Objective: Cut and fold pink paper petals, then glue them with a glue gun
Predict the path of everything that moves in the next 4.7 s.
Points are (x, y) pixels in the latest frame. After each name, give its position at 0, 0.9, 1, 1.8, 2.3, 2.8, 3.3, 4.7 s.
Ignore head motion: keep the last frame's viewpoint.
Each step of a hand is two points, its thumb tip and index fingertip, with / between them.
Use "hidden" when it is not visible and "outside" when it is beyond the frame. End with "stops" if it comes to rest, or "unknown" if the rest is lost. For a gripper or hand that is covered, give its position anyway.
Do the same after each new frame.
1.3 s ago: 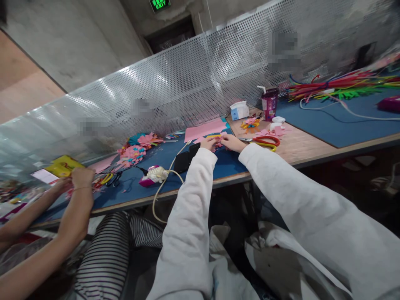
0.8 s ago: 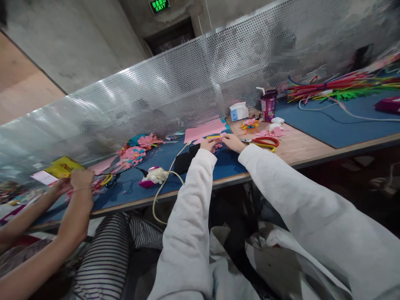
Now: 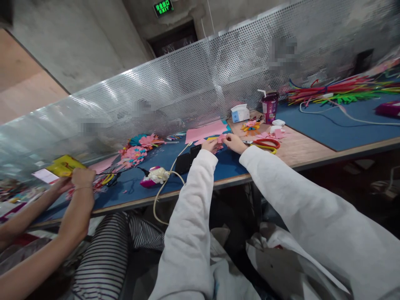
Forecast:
right hand: (222, 140)/(226, 142) (223, 141)/(225, 142) (223, 141)/(225, 140) (221, 139)/(221, 138) (222, 137)/(224, 139) (220, 140)/(222, 139) (220, 140)/(217, 140) (221, 138)/(221, 138)

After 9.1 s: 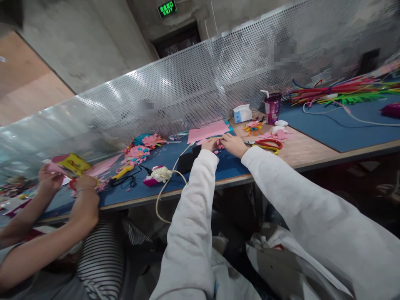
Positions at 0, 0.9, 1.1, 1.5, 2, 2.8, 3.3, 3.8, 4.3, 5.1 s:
left hand: (218, 138)/(217, 140) (220, 136)/(219, 138) (221, 137)/(219, 139) (221, 138)/(220, 139) (222, 139)/(221, 140) (225, 142)/(223, 143) (227, 143)/(224, 144) (221, 139)/(219, 141) (221, 140)/(218, 142) (225, 141)/(222, 142)
right hand: (223, 144)/(220, 142) (223, 137)/(222, 140) (224, 137)/(224, 139) (224, 135)/(226, 139) (221, 137)/(224, 141) (222, 138)/(226, 142) stops

